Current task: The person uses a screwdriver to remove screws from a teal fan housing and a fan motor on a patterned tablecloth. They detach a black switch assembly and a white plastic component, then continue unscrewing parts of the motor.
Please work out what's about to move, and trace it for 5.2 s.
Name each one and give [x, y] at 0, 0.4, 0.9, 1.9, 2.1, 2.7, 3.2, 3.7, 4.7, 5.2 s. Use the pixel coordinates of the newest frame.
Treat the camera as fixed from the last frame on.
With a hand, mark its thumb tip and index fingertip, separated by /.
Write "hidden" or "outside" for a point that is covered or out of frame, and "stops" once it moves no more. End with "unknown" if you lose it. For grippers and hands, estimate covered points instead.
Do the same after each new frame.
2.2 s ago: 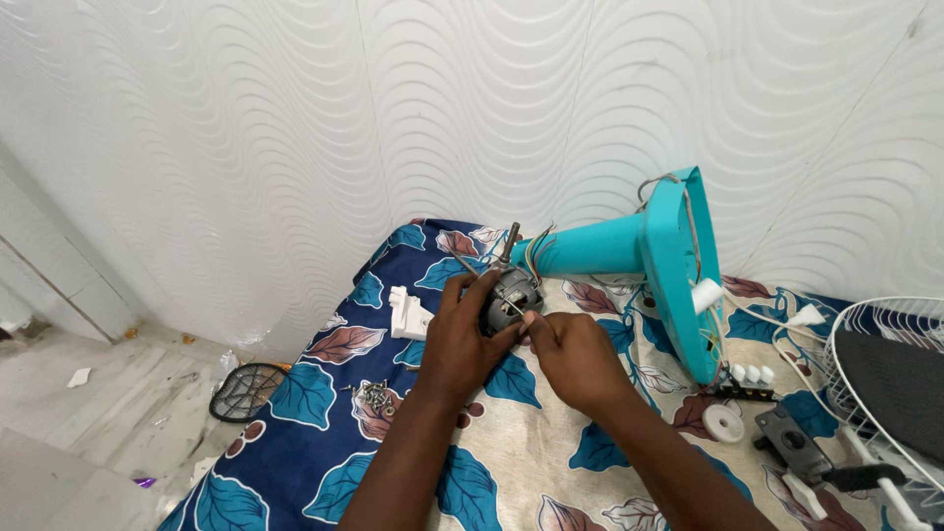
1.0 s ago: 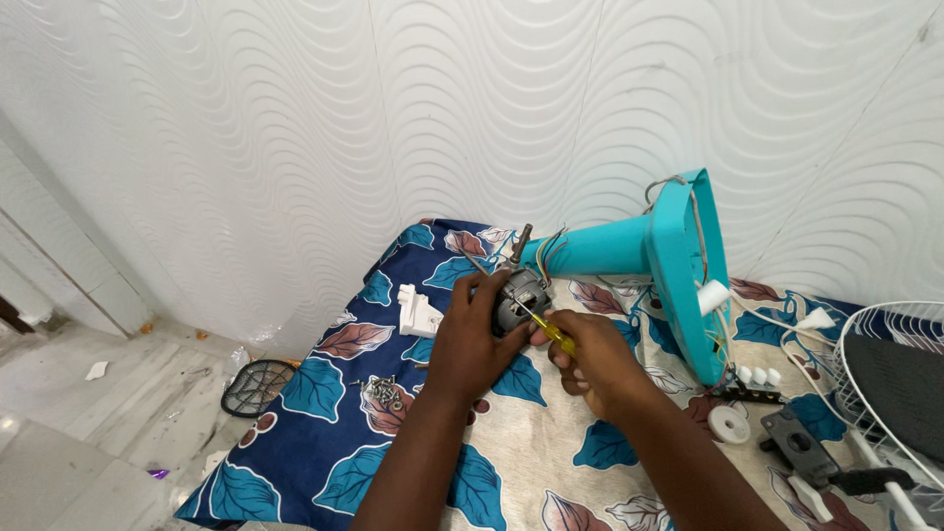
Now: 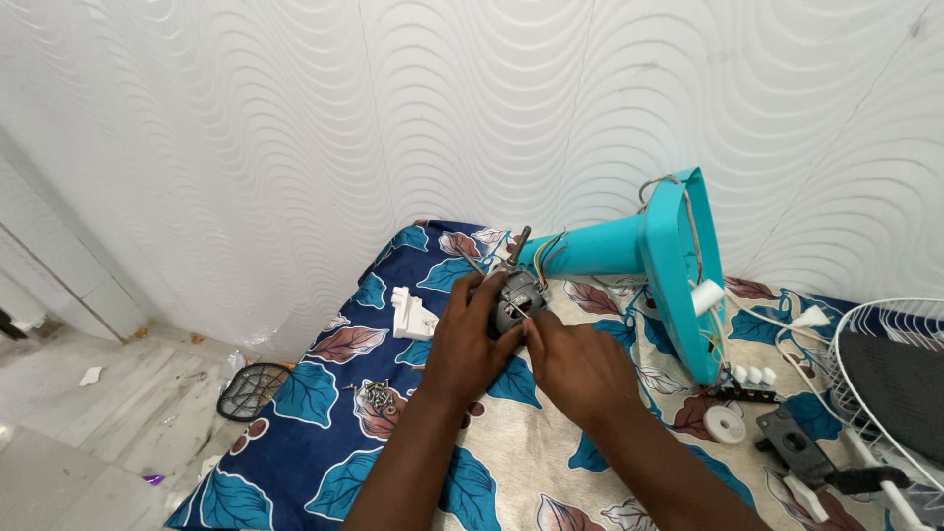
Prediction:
yellow-handled screwdriver: [525, 317] [526, 316] [550, 339] [553, 338] [543, 321] [569, 318] [563, 313] [559, 305] [571, 303] [586, 311]
left hand: [527, 329]/[502, 272] [531, 327]/[500, 271] [527, 322]/[496, 269] [517, 307]/[490, 276] [531, 336]/[489, 269] [544, 335]/[510, 278] [529, 322]/[493, 282] [530, 323]/[495, 289] [525, 339]/[494, 291] [517, 326]/[506, 284]
right hand: [528, 325]/[540, 329] [529, 321]/[535, 339] [549, 318]/[546, 350] [556, 322]/[537, 348] [551, 330]/[540, 344] [546, 325]/[552, 330] [555, 321]/[546, 316] [560, 318]/[560, 302] [570, 312]/[569, 307] [558, 312]/[565, 301]

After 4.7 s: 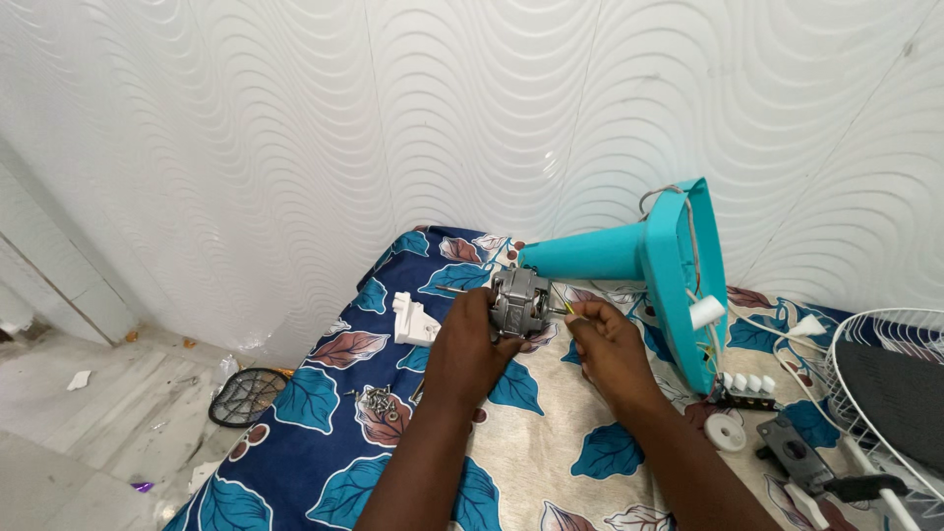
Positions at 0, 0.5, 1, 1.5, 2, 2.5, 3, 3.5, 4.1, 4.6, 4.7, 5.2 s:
grey metal fan motor: [519, 302] [534, 305] [526, 308] [530, 307] [530, 309] [533, 312] [534, 311] [540, 311] [540, 310] [547, 314] stops
yellow-handled screwdriver: [569, 310] [584, 318] [578, 321] [581, 322] [580, 323] [574, 324] [576, 324] [587, 321] stops
left hand: [523, 346]/[493, 297] [516, 333]/[505, 291] [493, 322]/[485, 304] [501, 318]/[498, 312] [504, 325]/[498, 318] [506, 327]/[501, 319] [508, 326]/[506, 315] [491, 315]/[504, 311] [488, 310]/[502, 315] [481, 313]/[477, 286] [479, 317]/[486, 301] [492, 311]/[487, 287]
right hand: [569, 319]/[567, 314] [557, 319]/[563, 308] [556, 325]/[566, 314] [562, 322]/[563, 318] [549, 321]/[562, 322] [548, 331]/[568, 330] [554, 328]/[568, 317] [569, 323]/[579, 303] [550, 326]/[577, 300] [570, 323]/[575, 303] [571, 324]/[574, 304] [583, 325]/[579, 305]

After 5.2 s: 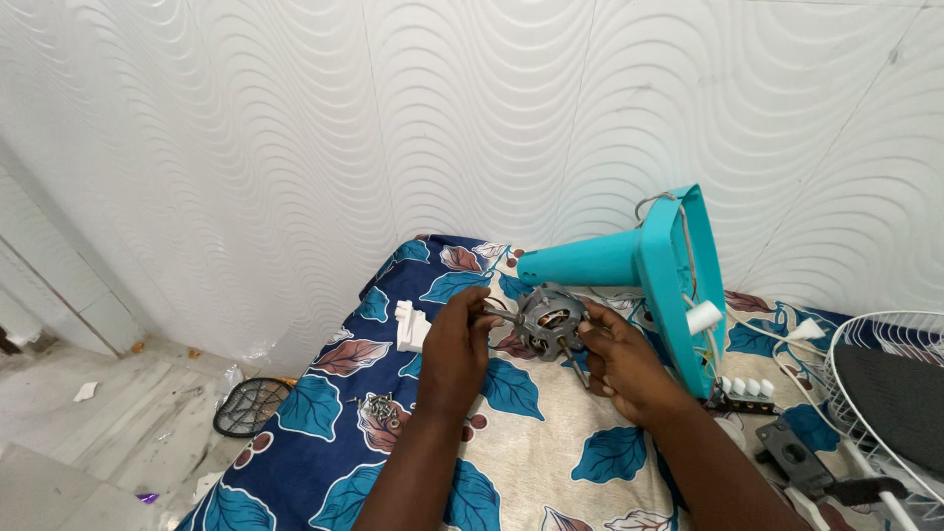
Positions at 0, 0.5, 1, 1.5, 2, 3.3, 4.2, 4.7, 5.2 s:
grey metal fan motor: [550, 320] [545, 323] [544, 323] [548, 317] [549, 316] [531, 325] [541, 328] [503, 311] [495, 307]
yellow-handled screwdriver: [587, 319] [583, 320] [582, 323] [588, 321] [587, 315] [602, 323] [606, 314] [603, 319] [555, 320]
left hand: [490, 316]/[485, 292] [507, 326]/[505, 320] [504, 325]/[502, 324] [538, 346]/[522, 329] [548, 346]/[527, 327] [473, 299]/[473, 300] [547, 357]/[512, 311] [534, 338]/[479, 306] [515, 332]/[489, 305]
right hand: [582, 328]/[578, 309] [573, 329]/[572, 311] [570, 329]/[572, 312] [586, 334]/[577, 304] [590, 329]/[579, 303] [570, 345]/[577, 321] [588, 310]/[592, 316] [573, 318]/[578, 330] [553, 337]/[545, 342]

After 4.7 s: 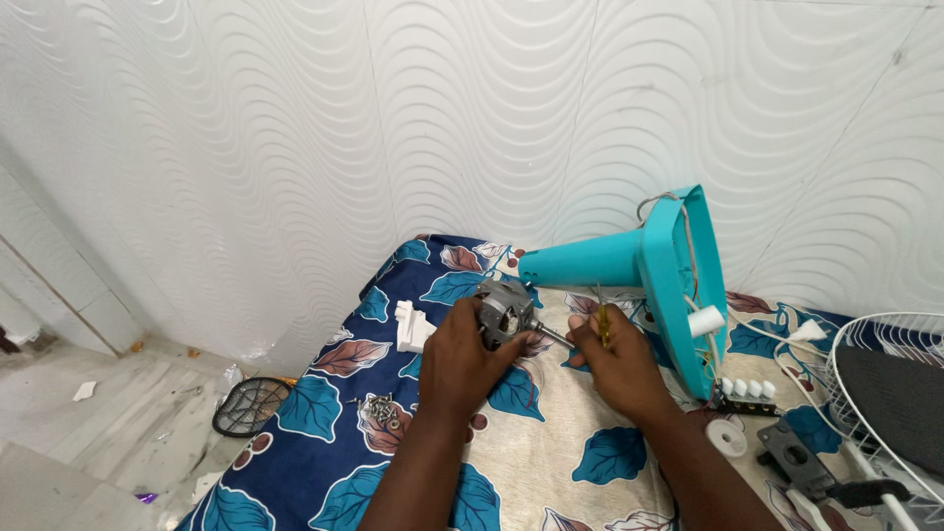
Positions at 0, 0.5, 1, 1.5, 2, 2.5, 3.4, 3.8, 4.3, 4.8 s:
grey metal fan motor: [503, 313] [495, 308] [500, 312] [499, 312] [498, 312] [498, 313] [502, 315] [502, 314] [496, 308] [472, 298]
yellow-handled screwdriver: [603, 320] [555, 322] [553, 339] [555, 339] [552, 337] [546, 337] [538, 328] stops
left hand: [534, 339]/[479, 308] [515, 333]/[489, 306] [520, 339]/[486, 311] [523, 346]/[478, 279] [518, 342]/[477, 278] [519, 349]/[477, 280] [519, 350]/[485, 280] [522, 349]/[484, 278] [525, 337]/[475, 276] [507, 310]/[451, 276]
right hand: [573, 320]/[578, 331] [553, 338]/[546, 343] [568, 337]/[545, 355] [567, 336]/[554, 357] [562, 332]/[554, 350] [555, 329]/[552, 348] [540, 330]/[552, 370] [534, 337]/[564, 355] [541, 333]/[566, 344] [554, 343]/[554, 363]

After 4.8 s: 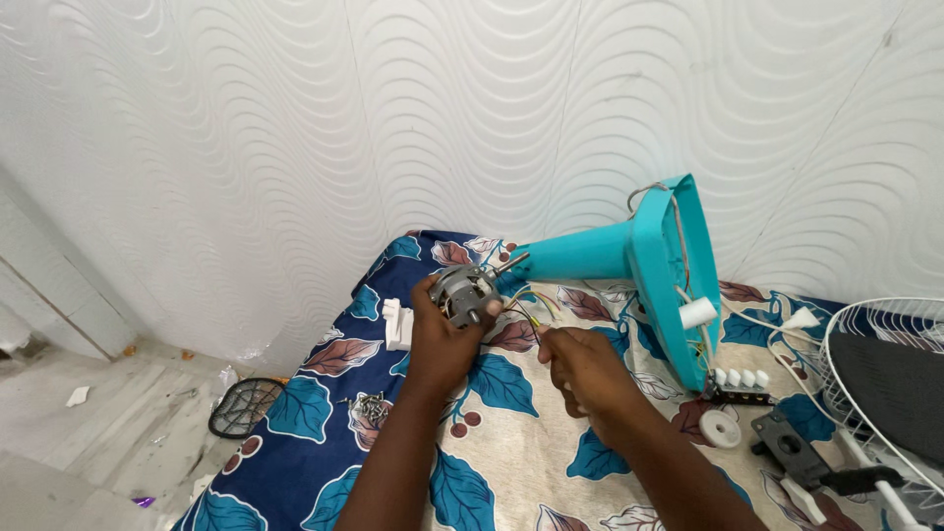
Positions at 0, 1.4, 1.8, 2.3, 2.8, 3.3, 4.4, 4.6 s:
grey metal fan motor: [465, 296] [499, 308] [493, 310] [494, 314] [497, 303] stops
yellow-handled screwdriver: [535, 326] [584, 308] [569, 311] [566, 312] [582, 310] [580, 305] [582, 306] [572, 310]
left hand: [499, 307]/[443, 274] [509, 315]/[478, 280] [506, 313]/[475, 267] [496, 295]/[482, 282] [472, 285]/[474, 293] [484, 292]/[470, 298] [487, 295]/[426, 272] [497, 295]/[459, 271]
right hand: [548, 340]/[547, 360] [543, 332]/[558, 313] [534, 340]/[541, 317] [533, 341]/[529, 309] [541, 335]/[561, 319] [543, 328]/[560, 315] [551, 325]/[555, 316] [545, 329]/[548, 328]

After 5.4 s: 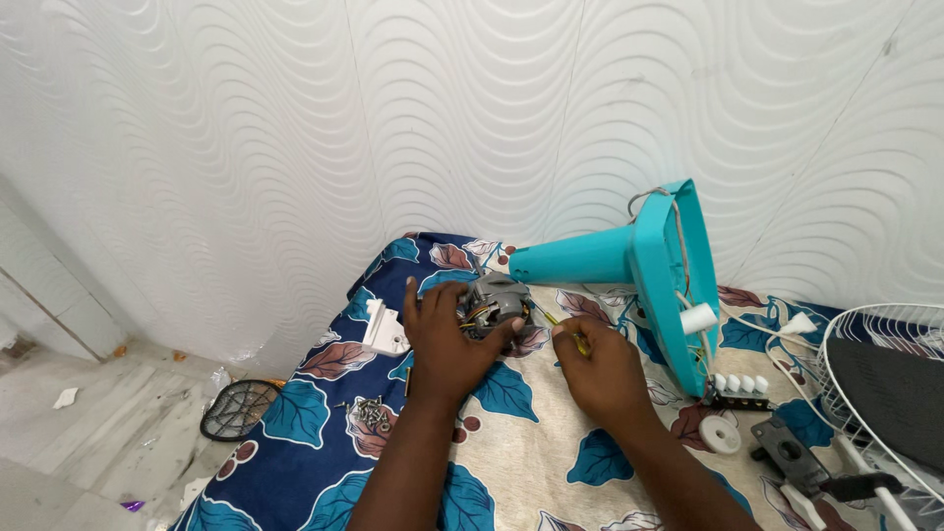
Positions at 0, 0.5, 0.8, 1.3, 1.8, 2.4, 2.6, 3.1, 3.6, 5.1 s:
yellow-handled screwdriver: [559, 326] [564, 329] [562, 329] [558, 329] [558, 329] [557, 325] [557, 325] [550, 322] stops
left hand: [522, 324]/[469, 284] [522, 326]/[473, 280] [539, 349]/[471, 278] [539, 347]/[472, 272] [541, 349]/[469, 274] [539, 342]/[473, 287] [525, 325]/[473, 282] stops
right hand: [559, 332]/[561, 336] [555, 332]/[564, 323] [555, 332]/[565, 329] [553, 332]/[564, 343] [548, 332]/[570, 328] [548, 329]/[560, 323] [548, 329]/[560, 323] [547, 329]/[559, 326] [540, 316]/[552, 341] [550, 319]/[549, 342]

